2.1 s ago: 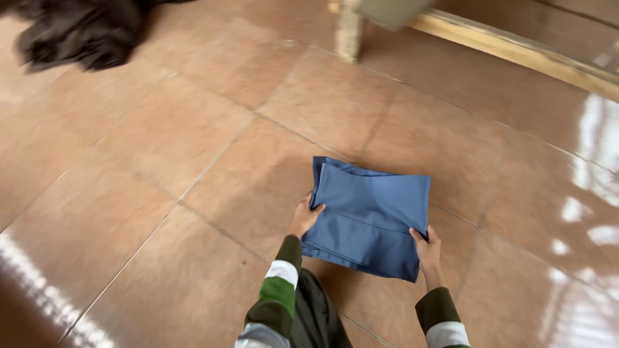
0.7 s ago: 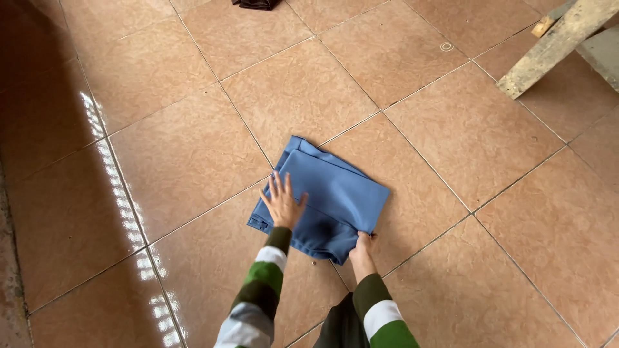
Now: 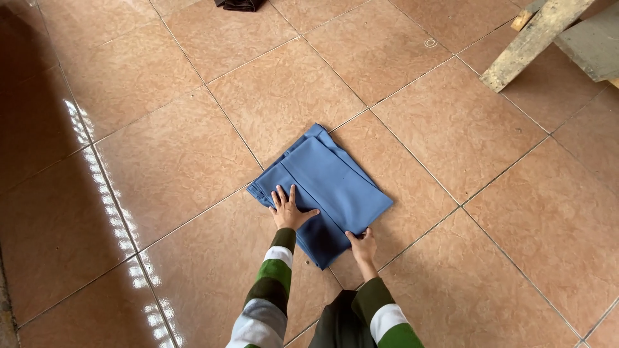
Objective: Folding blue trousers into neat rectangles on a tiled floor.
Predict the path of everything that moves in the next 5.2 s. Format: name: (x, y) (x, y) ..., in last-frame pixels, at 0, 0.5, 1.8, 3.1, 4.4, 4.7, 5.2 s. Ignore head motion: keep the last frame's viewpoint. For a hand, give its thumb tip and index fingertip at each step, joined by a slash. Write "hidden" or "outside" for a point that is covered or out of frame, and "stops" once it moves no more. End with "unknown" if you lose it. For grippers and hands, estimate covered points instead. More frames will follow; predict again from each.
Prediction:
blue trousers: (321, 195) (318, 189) (308, 207) stops
left hand: (319, 211)/(292, 184) (330, 218)/(310, 192) outside/(431, 307) outside/(435, 320) outside outside outside
right hand: (346, 232)/(360, 230) (356, 230)/(374, 228) outside outside outside outside outside

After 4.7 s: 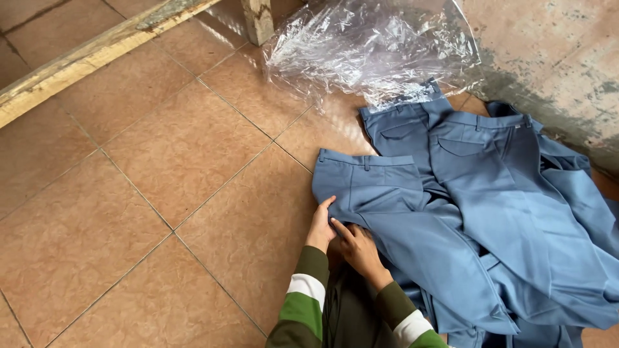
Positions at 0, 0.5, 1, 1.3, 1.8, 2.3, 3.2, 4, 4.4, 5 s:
blue trousers: (411, 237) (372, 216) (318, 203) (273, 221) (188, 261) (147, 313) (138, 338) outside (121, 338) outside
left hand: (333, 193)/(338, 199) (273, 195)/(280, 192) (218, 227)/(221, 225) (136, 276)/(145, 272) outside (156, 312)/(153, 301) outside (95, 318)/(99, 314) (40, 334)/(52, 330) outside
right hand: (343, 241)/(333, 219) (390, 224)/(374, 222) (348, 184)/(350, 187) (299, 199)/(307, 199) (219, 221)/(247, 213) (118, 330)/(102, 282) (163, 276)/(204, 239) (125, 334)/(96, 319) (182, 291)/(162, 266) (168, 283)/(159, 294)

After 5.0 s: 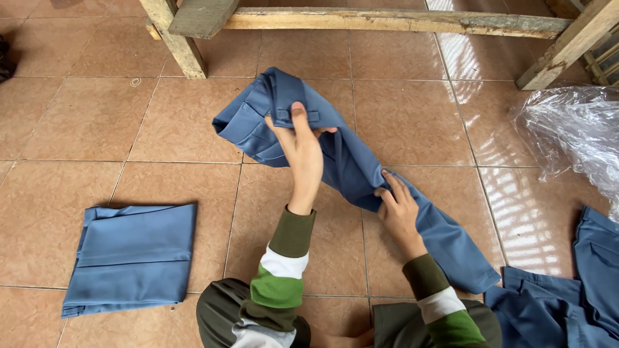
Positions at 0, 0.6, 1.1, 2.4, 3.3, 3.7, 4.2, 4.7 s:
blue trousers: (350, 169) (357, 164) (347, 168) (391, 130) (357, 194) (349, 204) (346, 200) (332, 193)
left hand: (296, 104)/(289, 103) (329, 111)/(318, 114) (282, 99)/(271, 90) (243, 128)/(241, 126) (234, 223)/(228, 223) (279, 221)/(258, 212) (336, 237)/(336, 236) (304, 218)/(306, 217)
right hand: (389, 192)/(377, 194) (354, 181)/(368, 179) (397, 191)/(402, 185) (509, 127)/(512, 122) (409, 231)/(415, 230) (391, 250)/(393, 247) (389, 230)/(393, 224) (411, 231)/(413, 225)

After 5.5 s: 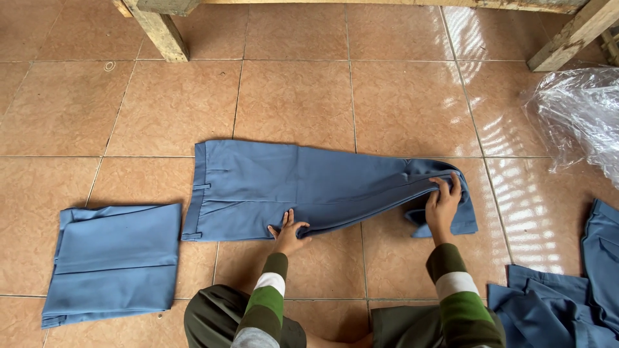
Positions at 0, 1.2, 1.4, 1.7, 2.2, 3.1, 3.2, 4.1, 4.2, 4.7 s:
blue trousers: (327, 188) (305, 189) (304, 195) (304, 190) (301, 194) (291, 193) stops
left hand: (309, 237)/(309, 226) (246, 223)/(250, 219) (256, 224)/(253, 223) (328, 223)/(320, 210) (336, 236)/(326, 219) (373, 226)/(358, 207) (362, 209)/(352, 205) (354, 217)/(345, 186) (366, 215)/(358, 181) (363, 206)/(355, 177)
right hand: (439, 190)/(431, 178) (428, 234)/(427, 223) (438, 241)/(438, 227) (462, 231)/(463, 241) (429, 212)/(432, 203) (358, 209)/(360, 210) (369, 200)/(364, 208) (384, 194)/(386, 185) (369, 195)/(372, 187) (372, 201)/(366, 201)

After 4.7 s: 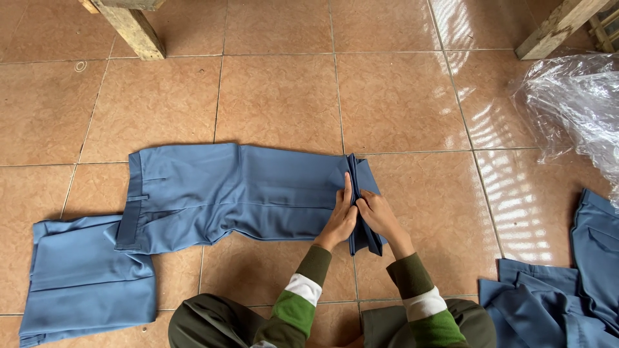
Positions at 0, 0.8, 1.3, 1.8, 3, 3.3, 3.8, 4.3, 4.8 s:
blue trousers: (280, 193) (279, 190) (300, 195) (300, 196) (298, 197) (292, 196) (289, 198) (301, 197) (294, 198)
left hand: (353, 205)/(344, 174) (322, 218)/(305, 202) (273, 220)/(261, 212) (261, 225)/(236, 218) (304, 215)/(289, 197) (306, 216)/(291, 197) (322, 221)/(318, 203) (339, 230)/(334, 204) (368, 213)/(365, 213)
right hand: (362, 199)/(356, 199) (389, 184)/(387, 181) (474, 188)/(476, 190) (443, 205)/(472, 195) (447, 200)/(453, 201) (396, 204)/(402, 201) (383, 209)/(387, 206) (424, 215)/(428, 207) (395, 219)/(397, 214)

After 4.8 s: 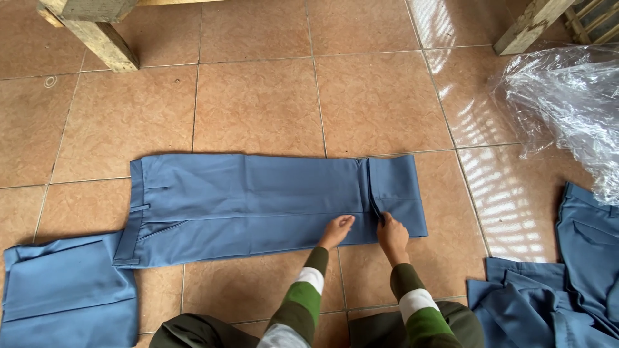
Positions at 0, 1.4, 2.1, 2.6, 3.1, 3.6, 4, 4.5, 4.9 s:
blue trousers: (279, 205) (274, 204) (270, 205) (266, 206) (260, 207) (257, 206) (254, 207) (249, 207) (247, 204)
left hand: (354, 217)/(352, 217) (361, 213)/(357, 217) (351, 219)/(347, 214) (331, 225)/(326, 223) (301, 225)/(296, 222) (290, 227)/(286, 222) (270, 229)/(265, 225) (258, 228)/(254, 224) (249, 228)/(243, 222)
right hand: (381, 222)/(383, 217) (355, 234)/(358, 228) (396, 226)/(400, 212) (386, 222)/(400, 219) (382, 215)/(386, 215) (369, 222)/(383, 218) (364, 215)/(371, 214) (351, 220)/(368, 218) (357, 214)/(364, 213)

